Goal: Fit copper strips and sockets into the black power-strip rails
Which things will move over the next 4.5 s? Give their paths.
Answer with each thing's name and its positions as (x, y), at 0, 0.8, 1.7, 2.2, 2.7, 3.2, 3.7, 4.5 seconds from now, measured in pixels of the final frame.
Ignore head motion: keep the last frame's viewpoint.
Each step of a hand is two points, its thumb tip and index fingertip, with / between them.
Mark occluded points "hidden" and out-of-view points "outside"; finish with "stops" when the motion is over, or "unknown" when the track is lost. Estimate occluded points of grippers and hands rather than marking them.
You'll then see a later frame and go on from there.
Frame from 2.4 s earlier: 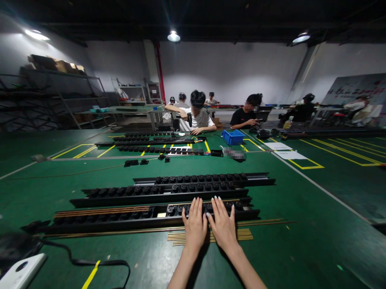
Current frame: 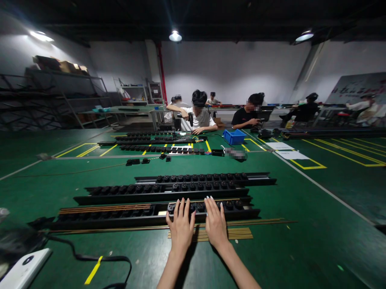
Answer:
left hand: (191, 212)/(191, 199) (183, 212)/(182, 200) (184, 212)/(182, 199) (183, 212)/(182, 199) (189, 212)/(186, 199) (193, 212)/(192, 199) (199, 213)/(198, 199) (204, 213)/(203, 200)

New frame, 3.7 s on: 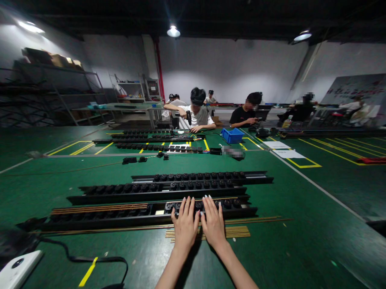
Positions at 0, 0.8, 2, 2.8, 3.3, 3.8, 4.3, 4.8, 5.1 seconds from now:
left hand: (197, 212)/(196, 198) (202, 212)/(201, 199) (202, 212)/(201, 199) (201, 213)/(200, 199) (204, 216)/(200, 199) unknown
right hand: (205, 213)/(203, 198) (206, 213)/(202, 198) (223, 208)/(222, 195) (228, 209)/(227, 196) (227, 208)/(227, 196) (219, 210)/(220, 195) (210, 210)/(211, 196) (206, 212)/(207, 198) (202, 213)/(205, 199)

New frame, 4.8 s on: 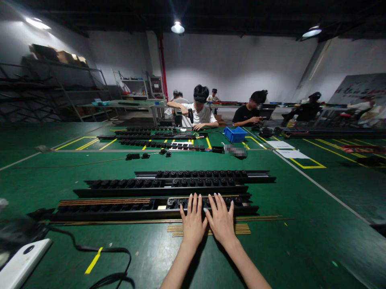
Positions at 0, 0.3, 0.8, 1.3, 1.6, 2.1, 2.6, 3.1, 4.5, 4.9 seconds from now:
left hand: (203, 213)/(201, 196) (203, 213)/(201, 196) (201, 214)/(202, 196) (198, 209)/(197, 193) (197, 209)/(195, 195) (195, 209)/(192, 196) (189, 209)/(187, 195) (185, 208)/(183, 194) (194, 211)/(192, 196) (200, 209)/(196, 195)

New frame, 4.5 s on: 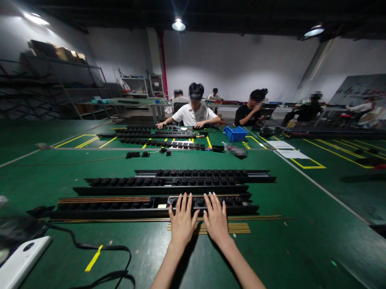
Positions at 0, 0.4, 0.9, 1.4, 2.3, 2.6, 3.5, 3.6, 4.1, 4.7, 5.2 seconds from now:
left hand: (195, 210)/(192, 195) (200, 208)/(197, 194) (203, 208)/(201, 194) (202, 210)/(205, 197) stops
right hand: (209, 211)/(204, 195) (209, 211)/(204, 195) (210, 211)/(204, 196) (208, 211)/(204, 196) (218, 207)/(216, 194) (222, 206)/(220, 194) (229, 204)/(228, 194) (229, 204)/(228, 194) (226, 205)/(225, 193) (219, 206)/(219, 194) (213, 207)/(213, 194)

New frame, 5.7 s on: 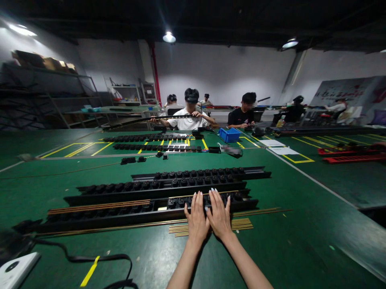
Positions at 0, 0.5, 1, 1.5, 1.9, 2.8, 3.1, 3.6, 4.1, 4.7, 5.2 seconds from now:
left hand: (205, 209)/(203, 194) (204, 209)/(204, 194) (200, 207)/(198, 193) (194, 205)/(193, 193) (188, 204)/(186, 192) (182, 203)/(179, 194) (186, 203)/(182, 191) (192, 204)/(190, 192) (197, 205)/(196, 192) (206, 208)/(205, 193) (206, 207)/(205, 193)

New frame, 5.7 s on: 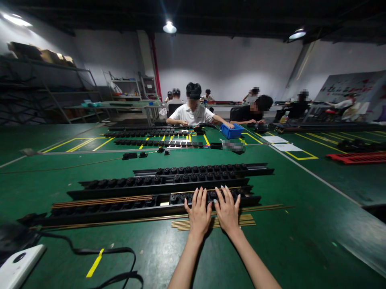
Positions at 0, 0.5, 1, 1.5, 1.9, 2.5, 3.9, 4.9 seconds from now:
right hand: (218, 200)/(216, 188) (224, 199)/(223, 187) (228, 198)/(227, 187) (231, 196)/(232, 186) (231, 196)/(232, 186) (222, 199)/(222, 187) (213, 206)/(208, 192) unknown

